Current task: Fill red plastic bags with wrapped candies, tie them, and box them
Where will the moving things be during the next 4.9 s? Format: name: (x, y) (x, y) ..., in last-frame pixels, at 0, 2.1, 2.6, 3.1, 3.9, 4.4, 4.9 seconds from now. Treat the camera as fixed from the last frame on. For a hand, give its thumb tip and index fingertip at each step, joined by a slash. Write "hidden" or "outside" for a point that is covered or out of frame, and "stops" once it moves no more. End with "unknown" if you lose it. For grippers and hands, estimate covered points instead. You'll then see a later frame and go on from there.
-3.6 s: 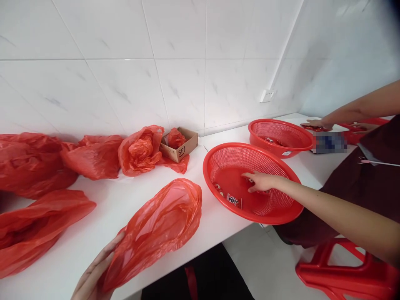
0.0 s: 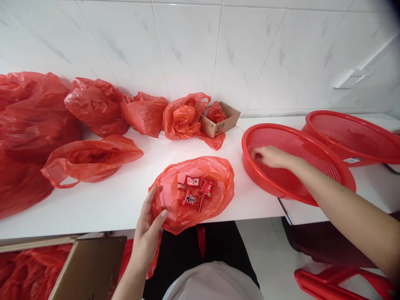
red plastic bag: (193, 192) (197, 195) (197, 199) (172, 212) (180, 208) (175, 195) (208, 166)
red plastic basket: (353, 137) (365, 122) (298, 127) (228, 168) (296, 150) stops
left hand: (166, 207)/(157, 187) (181, 204)/(170, 185) (181, 206)/(168, 187) (146, 210)/(135, 195) (149, 216)/(145, 216) (96, 188)/(101, 191) (111, 107)/(122, 123)

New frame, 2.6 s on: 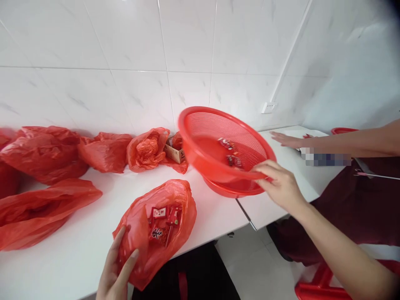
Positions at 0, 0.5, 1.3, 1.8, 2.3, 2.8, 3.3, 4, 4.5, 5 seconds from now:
red plastic bag: (157, 231) (131, 255) (142, 246) (121, 229) (139, 197) (122, 241) (133, 248) (146, 239) (157, 233) (164, 231)
red plastic basket: (226, 148) (182, 190) (240, 163) stops
left hand: (136, 244)/(126, 226) (94, 262)/(83, 247) (97, 269)/(94, 272) (17, 246)/(25, 249) (41, 165)/(54, 174) (151, 183)/(156, 187) (137, 192)/(145, 204) (127, 213)/(143, 199) (107, 235)/(119, 236) (145, 222)/(144, 242)
right hand: (258, 176)/(250, 174) (229, 216)/(216, 217) (179, 230)/(177, 212) (187, 170)/(182, 165) (181, 138)/(173, 125) (112, 171)/(90, 155) (141, 208)/(137, 200) (146, 198)/(148, 208) (183, 194)/(183, 199) (174, 208)/(173, 210)

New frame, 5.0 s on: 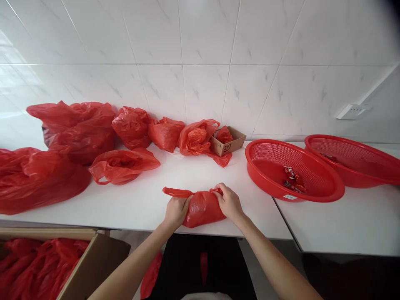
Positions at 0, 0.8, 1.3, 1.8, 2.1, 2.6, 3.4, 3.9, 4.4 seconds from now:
red plastic bag: (202, 208) (202, 201) (203, 205) (203, 205) (197, 206) (200, 207) (205, 208) (193, 206) (183, 219)
left hand: (190, 195)/(187, 210) (191, 191)/(191, 194) (190, 194)/(188, 208) (187, 196)/(189, 200) (190, 199)/(186, 202) (191, 200)/(187, 200) (191, 191)/(196, 189) (155, 186)/(151, 175) (175, 214)/(179, 207)
right hand: (215, 192)/(213, 194) (214, 186)/(212, 187) (217, 186)/(216, 188) (218, 188)/(217, 191) (204, 194)/(202, 184) (195, 210)/(196, 196) (219, 189)/(217, 188) (206, 181)/(206, 181) (150, 176)/(151, 169)

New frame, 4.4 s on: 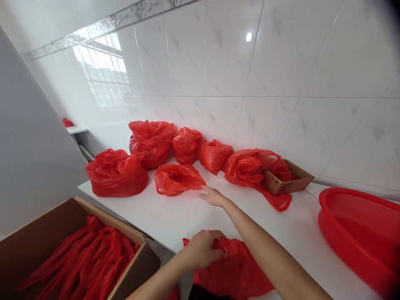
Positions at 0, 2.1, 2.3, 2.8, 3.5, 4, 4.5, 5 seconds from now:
red plastic bag: (233, 267) (190, 168) stops
red plastic bag of spare bags: (179, 179) (246, 215) (247, 217) (239, 219) (230, 206) stops
red plastic bag: hidden hidden hidden (231, 218) (296, 219) (311, 263) outside (316, 279)
left hand: (225, 256)/(228, 247) (238, 235)/(236, 227) (238, 231)/(235, 227) (219, 235)/(218, 213) (235, 219)/(236, 198) (256, 239)/(254, 244) outside (262, 270)/(277, 256)

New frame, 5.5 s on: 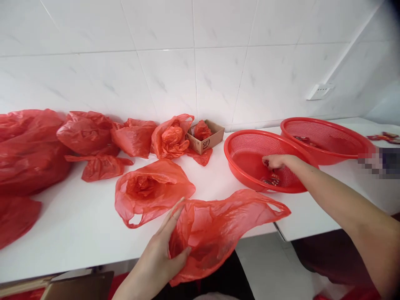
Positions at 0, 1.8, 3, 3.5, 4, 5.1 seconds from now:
red plastic bag: (216, 229) (204, 212) (196, 217) (194, 218) (192, 218) (197, 248)
handful of red and gold wrapped candies: (267, 164) (196, 214) stops
handful of dark red wrapped candies: (273, 179) (266, 170) (185, 227) stops
left hand: (181, 243)/(180, 203) (170, 237)/(163, 210) (165, 242)/(163, 222) (168, 241)/(163, 220) (162, 239)/(157, 220) outside/(151, 283)
right hand: (263, 166)/(263, 162) (261, 173)/(266, 170) unknown

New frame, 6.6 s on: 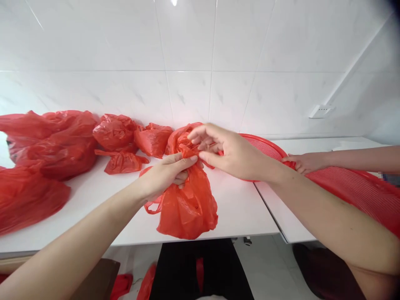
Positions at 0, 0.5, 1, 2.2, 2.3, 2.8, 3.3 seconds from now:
red plastic bag: (188, 203) (199, 197) (198, 208) (201, 203) (200, 202) (199, 202) (198, 205)
left hand: (200, 159)/(186, 171) (201, 182)/(203, 183) (189, 182)/(195, 180) (184, 195)/(184, 196) (183, 196)/(184, 195) (175, 197)/(175, 205) (172, 205)/(171, 206)
right hand: (202, 156)/(189, 148) (210, 173)/(202, 167) (204, 176)/(203, 182) (214, 190)/(214, 191) (214, 189)/(214, 191) (219, 183)/(225, 191) (222, 182)/(227, 190)

